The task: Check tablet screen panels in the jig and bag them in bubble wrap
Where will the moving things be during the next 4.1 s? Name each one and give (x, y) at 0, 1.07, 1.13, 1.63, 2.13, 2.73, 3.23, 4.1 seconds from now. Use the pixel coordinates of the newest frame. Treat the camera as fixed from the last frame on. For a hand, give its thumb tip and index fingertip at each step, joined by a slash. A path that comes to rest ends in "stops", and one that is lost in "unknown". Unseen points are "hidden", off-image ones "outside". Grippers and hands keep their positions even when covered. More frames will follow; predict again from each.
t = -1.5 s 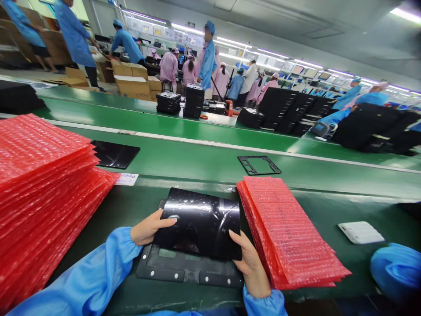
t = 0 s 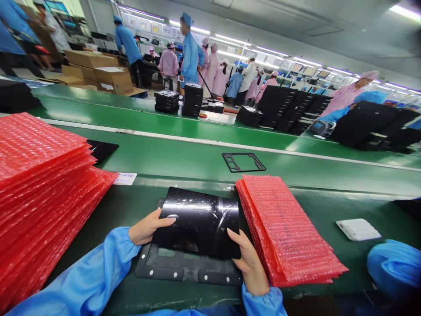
black glossy tablet screen panel: (198, 222) (198, 223) (198, 223) (203, 232) (204, 223) (207, 223) (243, 193) (203, 224)
black plastic tablet frame: (243, 162) (243, 162) (243, 162) (243, 162) (232, 159) (212, 174) (202, 243) hidden
left hand: (177, 220)/(184, 212) (172, 199)/(184, 210) (170, 190)/(185, 205) (211, 158)/(208, 156) (211, 153)/(205, 148) (169, 168)/(174, 162) (160, 222)/(166, 210) (154, 207)/(176, 213)
right hand: (228, 228)/(224, 217) (230, 228)/(225, 217) (231, 227)/(226, 217) (241, 243)/(238, 225) (248, 231)/(238, 220) (241, 234)/(237, 217) (249, 246)/(267, 231) (235, 244)/(230, 228)

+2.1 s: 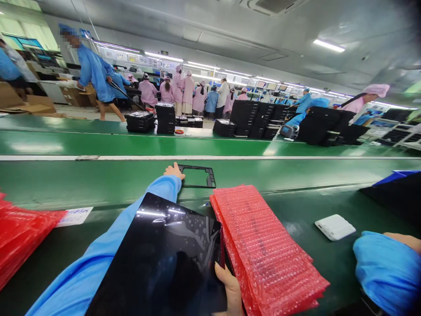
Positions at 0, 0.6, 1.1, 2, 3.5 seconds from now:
black glossy tablet screen panel: (164, 262) (173, 257) (212, 211) (166, 262) (163, 281)
black plastic tablet frame: (196, 176) (106, 216) (120, 315) hidden hidden
left hand: (185, 170)/(179, 165) (123, 198)/(132, 189) (106, 273)/(120, 252) (90, 256)/(127, 255) (114, 286)/(118, 261)
right hand: (217, 261)/(208, 247) (210, 266)/(209, 243) (220, 281)/(240, 254) (200, 284)/(200, 260) (190, 281)/(205, 256)

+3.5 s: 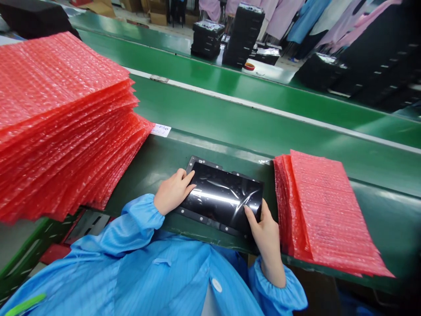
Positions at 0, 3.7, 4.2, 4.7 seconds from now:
black glossy tablet screen panel: (222, 197) (212, 120) stops
thick stack of red bubble bags: (66, 123) (66, 123) (66, 123) (17, 152)
left hand: (193, 185)/(193, 172) (228, 101)/(216, 90) (119, 223)/(114, 181) outside
right hand: (247, 207)/(258, 197) (255, 204)/(254, 196) (188, 217)/(189, 192) (119, 164)/(116, 168)

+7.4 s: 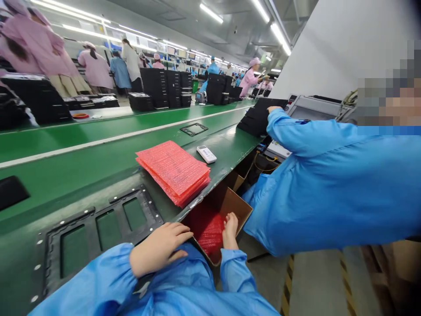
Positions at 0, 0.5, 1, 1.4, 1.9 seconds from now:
red bubble wrap bag: (174, 167) (174, 170) (173, 174) (143, 189) (75, 232)
left hand: (187, 253)/(196, 237) (159, 171)/(161, 172) (158, 173)/(162, 173) (135, 190)/(141, 188) (58, 251)/(61, 240)
right hand: (225, 207)/(228, 204) (186, 170)/(189, 158) (173, 175)/(181, 163) (156, 195)/(157, 179) (134, 217)/(126, 202)

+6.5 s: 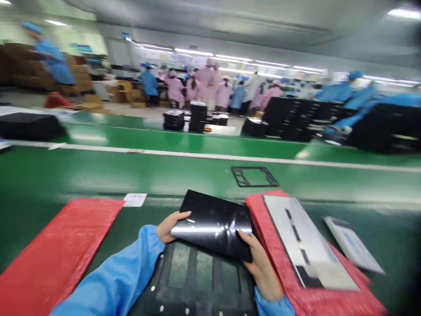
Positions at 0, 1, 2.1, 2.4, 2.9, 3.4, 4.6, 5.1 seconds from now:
black glossy tablet screen panel: (214, 225) (209, 219) (215, 217) (205, 235) (229, 222) hidden (207, 263) (207, 261)
black plastic tablet frame: (255, 176) (255, 176) (219, 184) (206, 187) (183, 219) (204, 265) hidden hidden
left hand: (193, 213)/(196, 218) (210, 180)/(208, 178) unknown

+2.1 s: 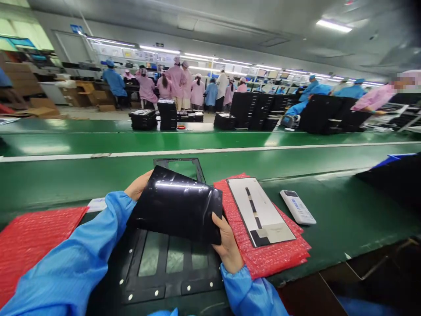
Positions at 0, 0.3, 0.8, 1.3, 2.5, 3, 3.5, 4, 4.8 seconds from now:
black glossy tablet screen panel: (179, 205) (170, 224) (195, 208) hidden (176, 250) (176, 249) (176, 251) (174, 250) (169, 252)
black plastic tablet frame: (180, 174) (165, 178) (142, 213) (170, 251) hidden hidden hidden hidden hidden
right hand: (211, 212)/(209, 201) (204, 222)/(201, 209) (219, 224)/(221, 210) unknown

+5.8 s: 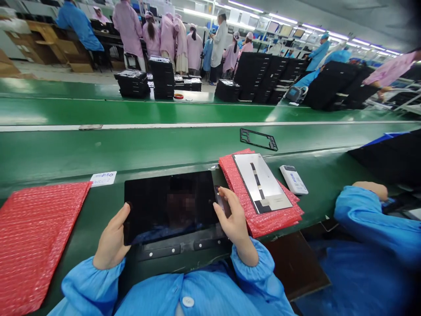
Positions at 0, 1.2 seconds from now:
black glossy tablet screen panel: (171, 206) (166, 155)
left hand: (131, 203)/(140, 197) (155, 158)/(154, 157)
right hand: (216, 205)/(216, 191) (225, 227)/(220, 210)

